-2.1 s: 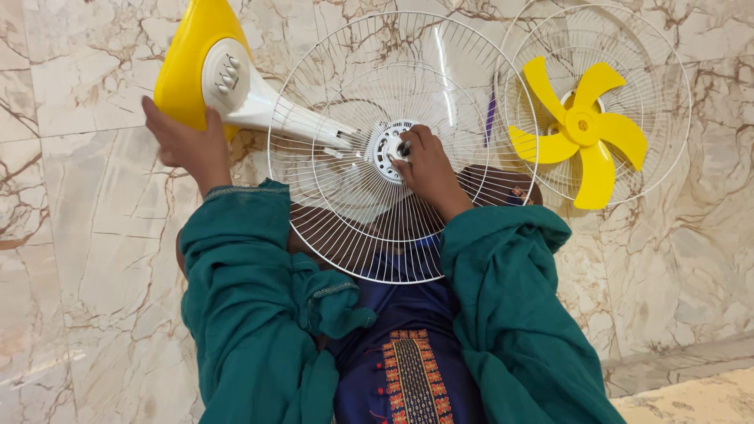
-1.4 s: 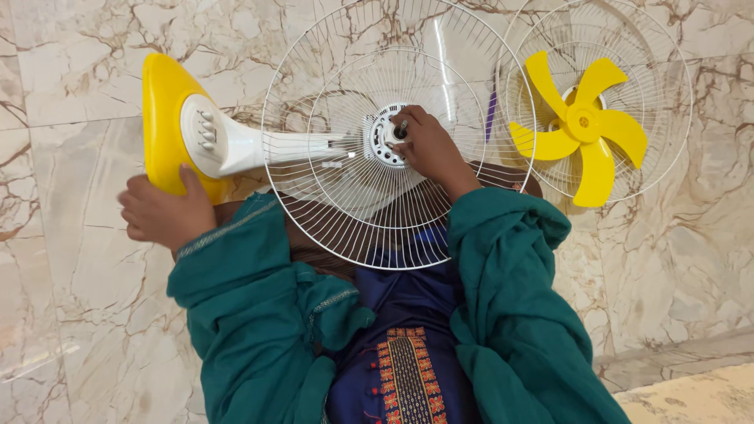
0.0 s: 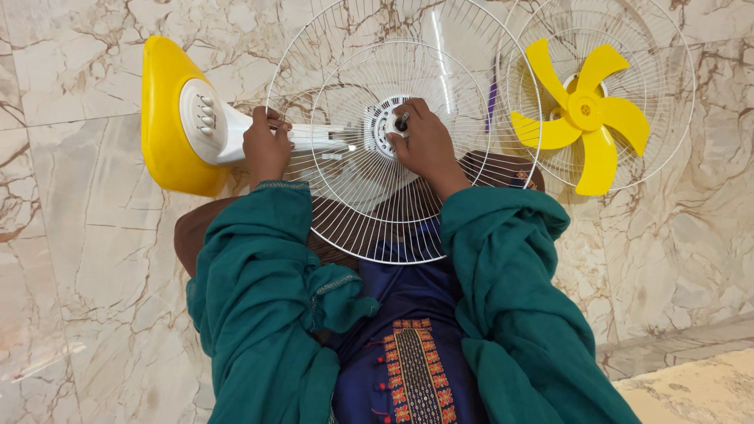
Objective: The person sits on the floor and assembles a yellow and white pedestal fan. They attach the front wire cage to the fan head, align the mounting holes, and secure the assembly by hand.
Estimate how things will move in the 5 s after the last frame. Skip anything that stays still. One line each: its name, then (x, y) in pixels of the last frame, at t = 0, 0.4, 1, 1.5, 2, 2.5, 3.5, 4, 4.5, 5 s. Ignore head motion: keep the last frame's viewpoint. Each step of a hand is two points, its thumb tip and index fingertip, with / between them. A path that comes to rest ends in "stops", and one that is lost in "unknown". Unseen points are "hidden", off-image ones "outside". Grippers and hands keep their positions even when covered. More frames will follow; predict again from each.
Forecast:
yellow and white fan stand: (233, 134) (231, 128) (225, 139) (221, 137) (217, 138) (227, 126) stops
left hand: (285, 126)/(277, 117) (284, 123)/(270, 108) (283, 134)/(263, 121) (279, 134)/(261, 122) (280, 134)/(261, 121) (299, 136)/(266, 96) (381, 177)/(363, 128) stops
right hand: (391, 138)/(397, 114) (387, 131)/(400, 112) (384, 137)/(396, 115) (378, 129)/(395, 112) (376, 124)/(399, 112) (392, 152)/(393, 111) (387, 154)/(395, 119) (378, 147)/(403, 120) (385, 151)/(402, 117) (404, 147)/(388, 115)

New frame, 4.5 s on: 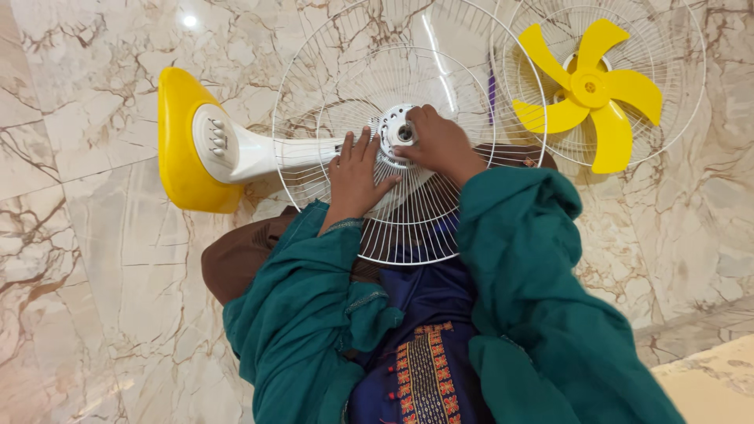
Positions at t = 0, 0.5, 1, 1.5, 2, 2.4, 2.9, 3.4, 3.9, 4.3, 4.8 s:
right hand: (398, 153)/(409, 117) (416, 146)/(396, 117) (412, 147)/(402, 119) (404, 148)/(406, 118) (397, 143)/(409, 116) (415, 153)/(412, 115) (422, 153)/(413, 111) (418, 153)/(406, 120) (410, 154)/(409, 122) (398, 152)/(416, 125) (394, 149)/(417, 121)

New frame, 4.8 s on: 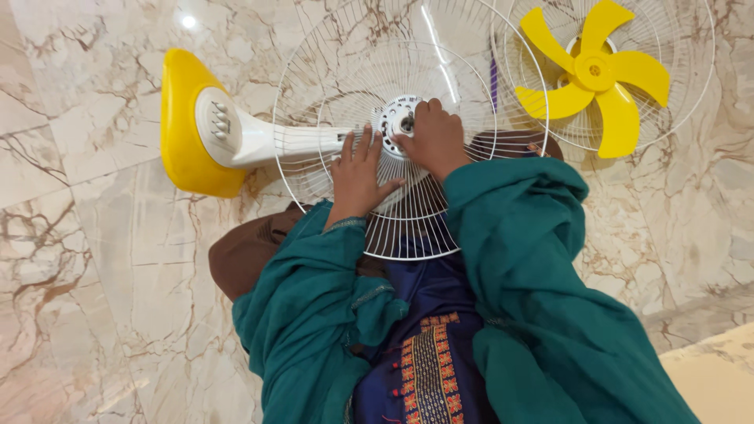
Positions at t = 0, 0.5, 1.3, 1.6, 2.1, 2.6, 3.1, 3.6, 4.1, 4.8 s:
yellow and white fan stand: (250, 137) (250, 137) (257, 116) (257, 114) (261, 110) (272, 119) (277, 108) (293, 86) (299, 69) (282, 73)
white wire rear fan guard: (410, 122) (411, 125) (412, 130) (411, 127) (413, 124) (415, 130) (409, 138) (409, 134) (410, 131) (416, 138)
white plastic guard lock nut: (406, 124) (408, 127) (412, 132) (409, 132) (410, 130) (414, 134) (420, 138) stops
left hand: (404, 183)/(378, 133) (404, 187)/(379, 136) (406, 188)/(382, 136) (403, 187)/(381, 135) (405, 189)/(382, 135) (406, 156)/(387, 129) (416, 136)/(415, 129) (421, 129)/(415, 124) (416, 133)/(420, 121) (303, 149)/(282, 136)
right hand: (395, 141)/(418, 111) (424, 141)/(400, 115) (426, 147)/(411, 117) (423, 143)/(411, 115) (428, 140)/(402, 113) (431, 144)/(403, 125) (428, 149)/(424, 132) (426, 149)/(421, 129) (427, 149)/(417, 122) (433, 144)/(415, 124)

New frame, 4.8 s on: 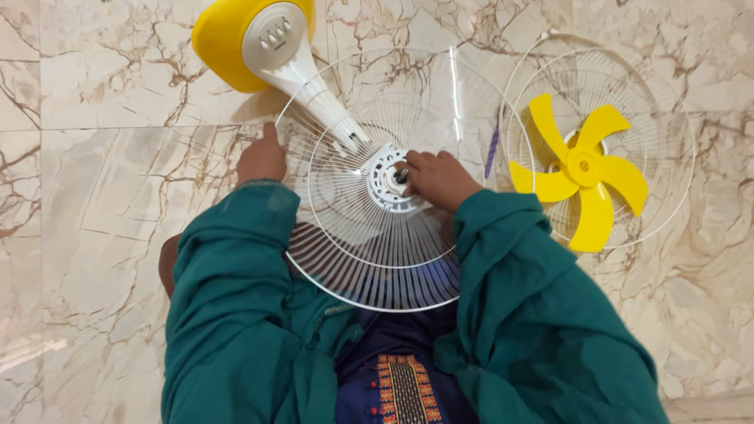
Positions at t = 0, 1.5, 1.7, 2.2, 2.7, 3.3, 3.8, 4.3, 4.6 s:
yellow and white fan stand: (291, 69) (246, 135) (243, 135) (246, 136) (255, 132) (255, 132) (253, 135) (253, 127) (254, 124)
left hand: (284, 148)/(268, 127) (180, 153)/(150, 148) (185, 161)/(151, 155) (218, 175)/(150, 154) (181, 195)/(100, 145) (382, 232)/(380, 155) (383, 232)/(379, 161) stops
right hand: (408, 191)/(398, 166) (409, 198)/(395, 173) (406, 198)/(398, 170) (394, 195)/(408, 171) (399, 195)/(408, 169) (398, 207)/(394, 171) (395, 204)/(394, 176) stops

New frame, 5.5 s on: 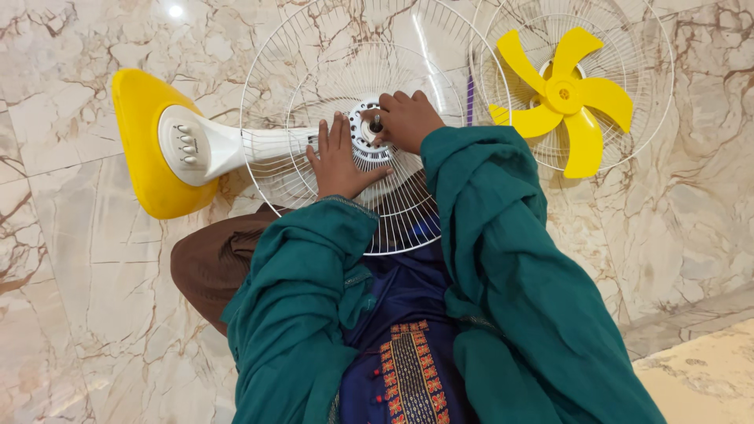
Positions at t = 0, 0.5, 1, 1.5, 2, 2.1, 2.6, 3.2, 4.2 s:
right hand: (378, 143)/(365, 113) (374, 143)/(381, 116) (366, 142)/(381, 120) (359, 133)/(382, 123) (384, 147)/(374, 113) (381, 145)/(369, 110) (370, 141)/(370, 115) (366, 139)/(370, 115) (359, 134)/(371, 112)

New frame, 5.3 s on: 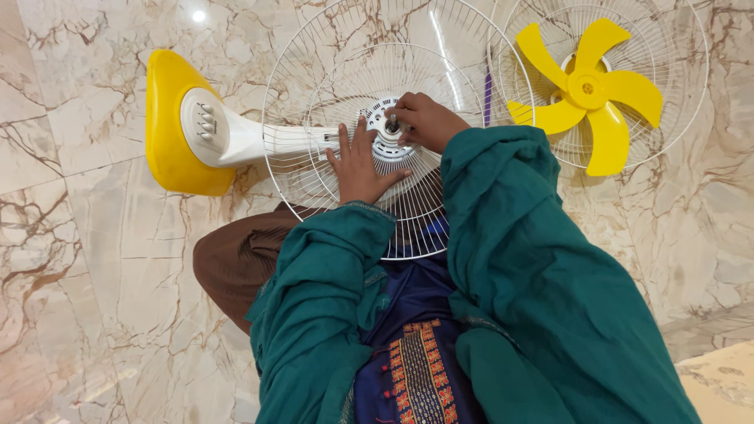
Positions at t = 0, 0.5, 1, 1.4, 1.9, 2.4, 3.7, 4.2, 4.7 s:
left hand: (411, 176)/(372, 132) (411, 174)/(370, 129) (406, 170)/(365, 128) (401, 164)/(365, 129) (406, 167)/(367, 124) (406, 167)/(364, 117) stops
right hand: (404, 144)/(388, 115) (401, 142)/(387, 115) (392, 143)/(389, 114) (380, 142)/(394, 115) (383, 141)/(378, 110) (382, 139)/(380, 109) (402, 136)/(384, 106) stops

